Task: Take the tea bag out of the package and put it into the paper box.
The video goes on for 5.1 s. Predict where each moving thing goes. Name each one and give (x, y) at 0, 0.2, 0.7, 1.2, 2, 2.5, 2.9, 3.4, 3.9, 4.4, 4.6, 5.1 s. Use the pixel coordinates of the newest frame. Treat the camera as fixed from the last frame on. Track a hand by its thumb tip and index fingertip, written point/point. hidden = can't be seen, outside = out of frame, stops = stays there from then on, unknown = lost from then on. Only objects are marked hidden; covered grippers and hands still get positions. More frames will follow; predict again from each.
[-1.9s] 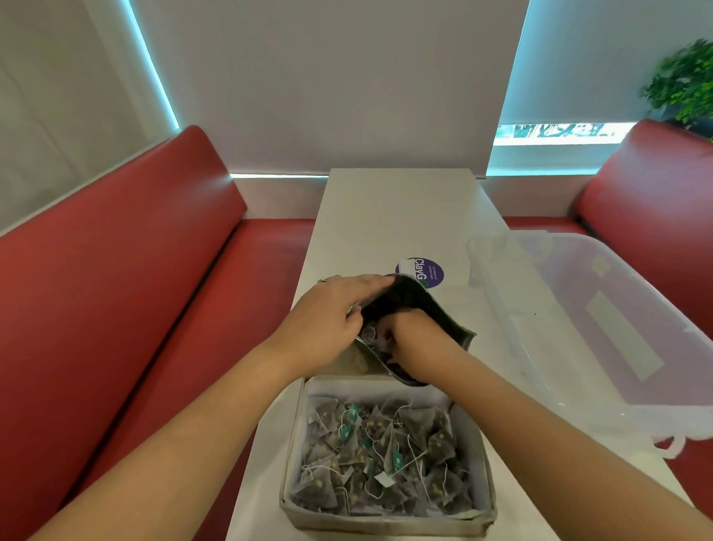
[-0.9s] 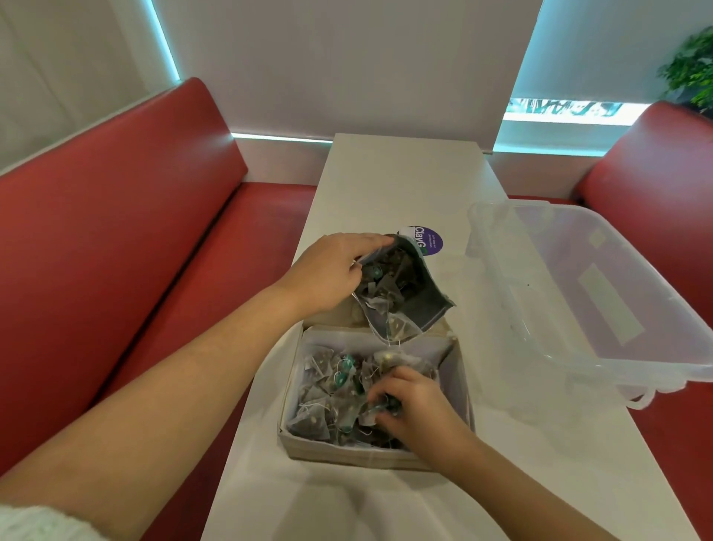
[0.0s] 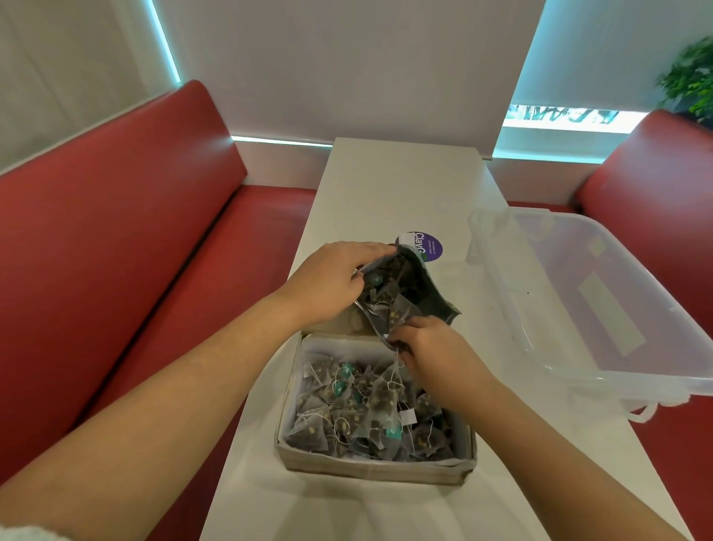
green tea pouch: (398, 292) (399, 294) (403, 293) (405, 292) (406, 292) (407, 299) (418, 289) (419, 285) (410, 287) (408, 295) (409, 295) (409, 288)
pyramid tea bag: (399, 319) (397, 323) (391, 392) (391, 391) (391, 391) (391, 391) hidden hidden hidden hidden hidden hidden
pyramid tea bag: hidden hidden hidden hidden (423, 363) (427, 394) (427, 394) (427, 394) hidden hidden hidden hidden
bunch of pyramid tea bags: hidden hidden hidden hidden hidden hidden hidden hidden (392, 324) (360, 406) stops
left hand: (354, 273)/(392, 244) (354, 273)/(392, 244) (353, 273)/(391, 244) (355, 277)/(396, 247) (355, 273)/(396, 242) (357, 278)/(396, 250) (363, 271)/(411, 241) (365, 267)/(411, 237) (363, 274)/(404, 245) (358, 274)/(400, 246) (360, 272)/(399, 245) (364, 275)/(404, 249)
right hand: (397, 343)/(382, 327) (400, 352)/(391, 351) (410, 415)/(400, 407) (384, 309)/(378, 294) (440, 362)/(432, 362) (439, 367)/(423, 352) (370, 298)/(363, 286) (386, 297)/(382, 296) (406, 358)/(390, 351) (387, 402)/(360, 370) (385, 392)/(364, 370) (388, 317)/(379, 285)

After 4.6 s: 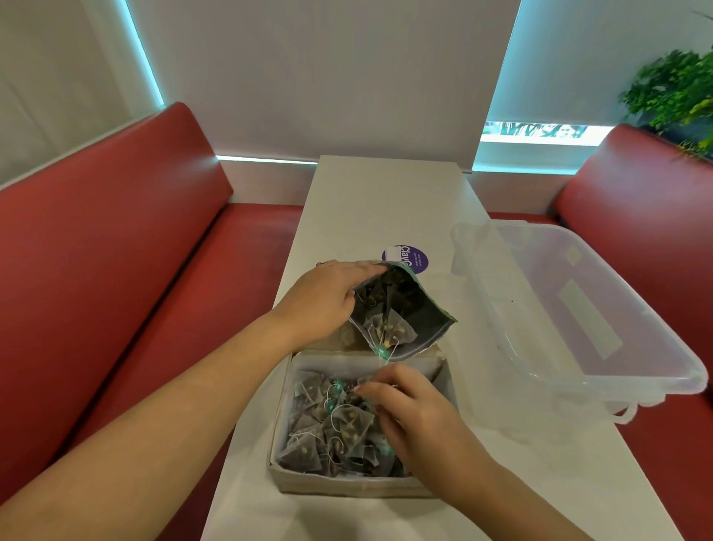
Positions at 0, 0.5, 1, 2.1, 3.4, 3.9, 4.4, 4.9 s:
green tea pouch: (397, 309) (397, 303) (388, 304) (400, 310) (402, 294) (388, 262) (348, 260) (358, 271)
pyramid tea bag: (390, 330) (382, 331) (375, 331) (354, 422) hidden hidden hidden hidden
pyramid tea bag: hidden hidden hidden hidden hidden (377, 348) (359, 388) (355, 397)
left hand: (348, 288)/(385, 260) (352, 291)/(390, 264) (348, 288)/(385, 262) (349, 289)/(388, 262) (354, 276)/(395, 250) (336, 263)/(364, 220) (301, 264)/(320, 217) (313, 277)/(339, 226)
right hand: (377, 407)/(355, 386) (377, 332)/(367, 300) (387, 339)/(372, 331) (360, 446)/(329, 431) (367, 322)/(365, 306) (387, 379)/(370, 368) (371, 404)/(350, 385) (381, 424)/(353, 411)

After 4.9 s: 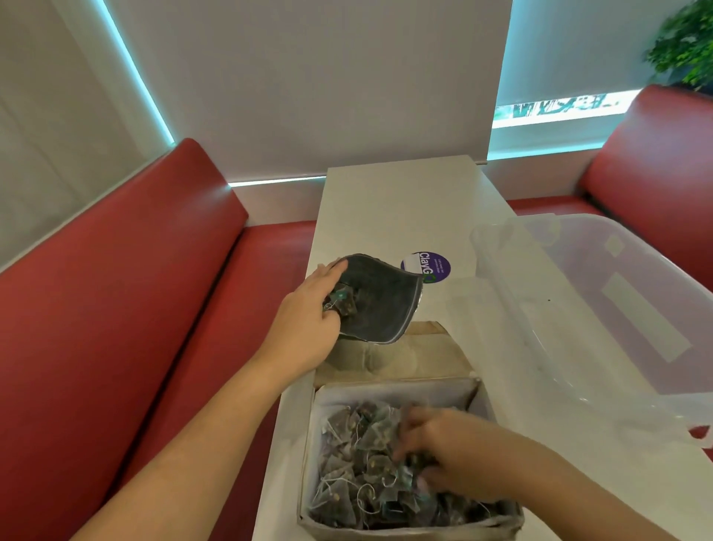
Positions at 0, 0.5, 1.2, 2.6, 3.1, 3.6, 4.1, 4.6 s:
pyramid tea bag: hidden hidden hidden hidden hidden hidden (369, 336) (353, 449)
left hand: (324, 310)/(345, 252) (329, 336)/(360, 270) (329, 327)/(355, 257) (319, 327)/(346, 264) (326, 334)/(364, 268) (325, 327)/(358, 263) (318, 325)/(354, 263) (321, 321)/(346, 264)
right hand: (416, 464)/(383, 451) (341, 334)/(331, 304) (318, 340)/(315, 327) (382, 415)/(351, 402) (335, 338)/(323, 324) (338, 331)/(332, 322) (385, 340)/(379, 347) (367, 460)/(342, 436)

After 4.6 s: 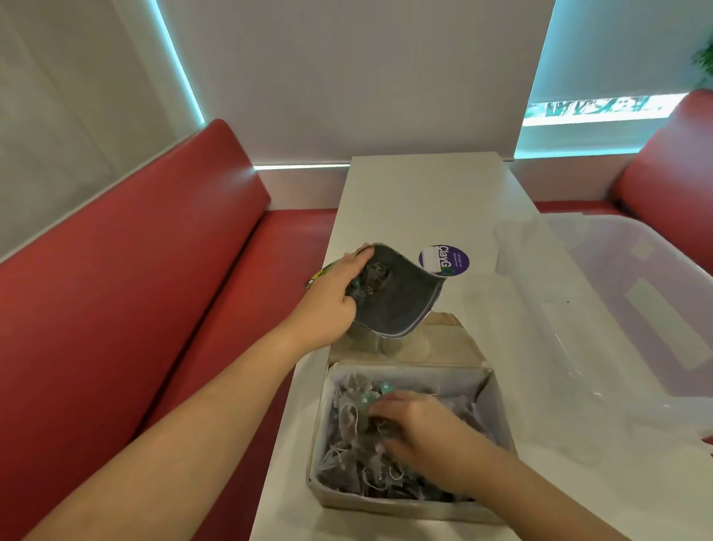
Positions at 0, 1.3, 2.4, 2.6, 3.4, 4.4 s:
green tea pouch: (388, 290) (408, 302) (393, 291) (395, 290) (401, 302) (399, 296)
left hand: (340, 299)/(368, 246) (359, 315)/(401, 249) (347, 299)/(373, 242) (349, 302)/(376, 243) (353, 315)/(397, 254) (350, 305)/(384, 248)
right hand: (375, 433)/(352, 408) (368, 319)/(363, 304) (437, 364)/(423, 357) (396, 345)/(381, 313) (367, 319)/(359, 304) (413, 351)/(400, 347)

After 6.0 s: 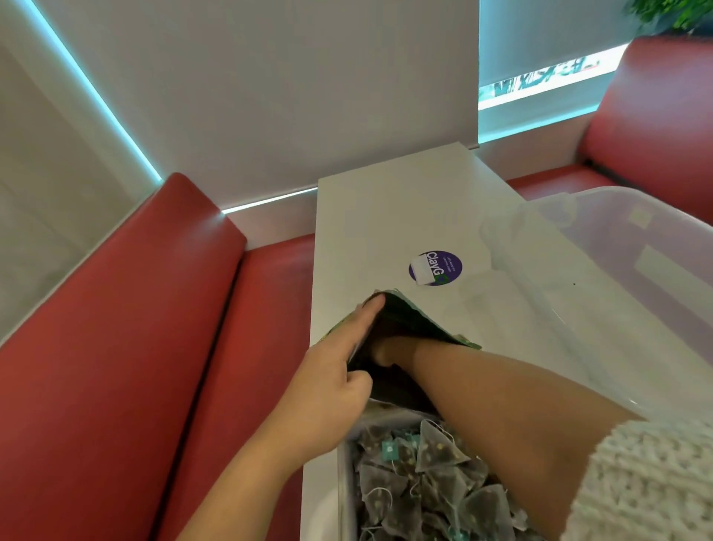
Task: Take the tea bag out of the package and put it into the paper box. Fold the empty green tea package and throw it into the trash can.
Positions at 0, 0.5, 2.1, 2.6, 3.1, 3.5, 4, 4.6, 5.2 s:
green tea pouch: (399, 344) (387, 340) (391, 347) (387, 348) (391, 342) (390, 343) (380, 338) (384, 346) (343, 311)
pyramid tea bag: hidden (400, 364) (495, 477) hidden hidden hidden hidden hidden hidden
pyramid tea bag: hidden hidden hidden hidden hidden (398, 391) (394, 483) (404, 497) hidden
left hand: (353, 375)/(385, 289) (349, 370)/(371, 291) (345, 382)/(369, 301) (334, 388)/(368, 303) (343, 369)/(373, 288) (343, 371)/(372, 298) (331, 368)/(343, 292) (321, 373)/(345, 295) (213, 352)/(253, 250)
right hand: (376, 353)/(376, 342) (427, 350)/(410, 363) (389, 379)/(370, 363) unknown

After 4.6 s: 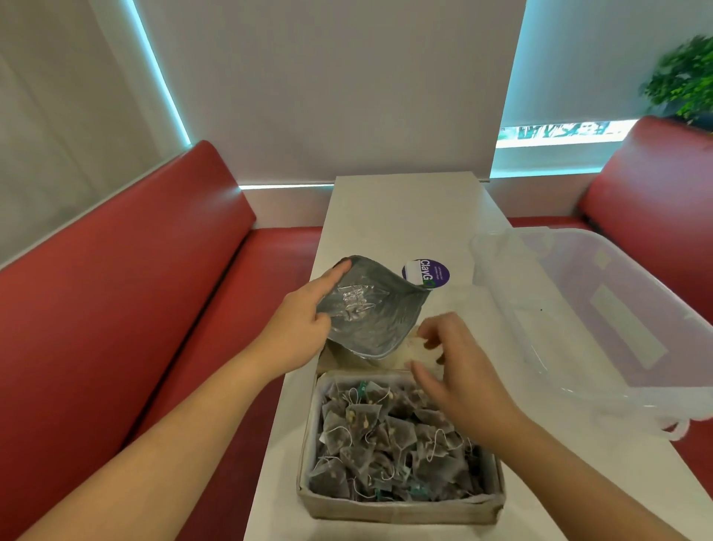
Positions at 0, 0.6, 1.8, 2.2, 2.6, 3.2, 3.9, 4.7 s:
green tea pouch: (371, 307) (348, 263) (441, 168) (489, 178) (534, 162) (577, 276) (615, 323) (638, 410)
left hand: (316, 318)/(350, 259) (250, 264)/(301, 192) (350, 271)/(371, 286) (386, 262)/(410, 311) (417, 270)/(420, 317) (442, 256)/(465, 259) (494, 284)/(506, 290) (532, 329)/(527, 273)
right hand: (410, 362)/(414, 339) (410, 291)/(424, 250) (533, 172)/(516, 171) (608, 236)/(583, 270) (659, 238)/(634, 264) outside/(692, 264) outside outside/(687, 312)

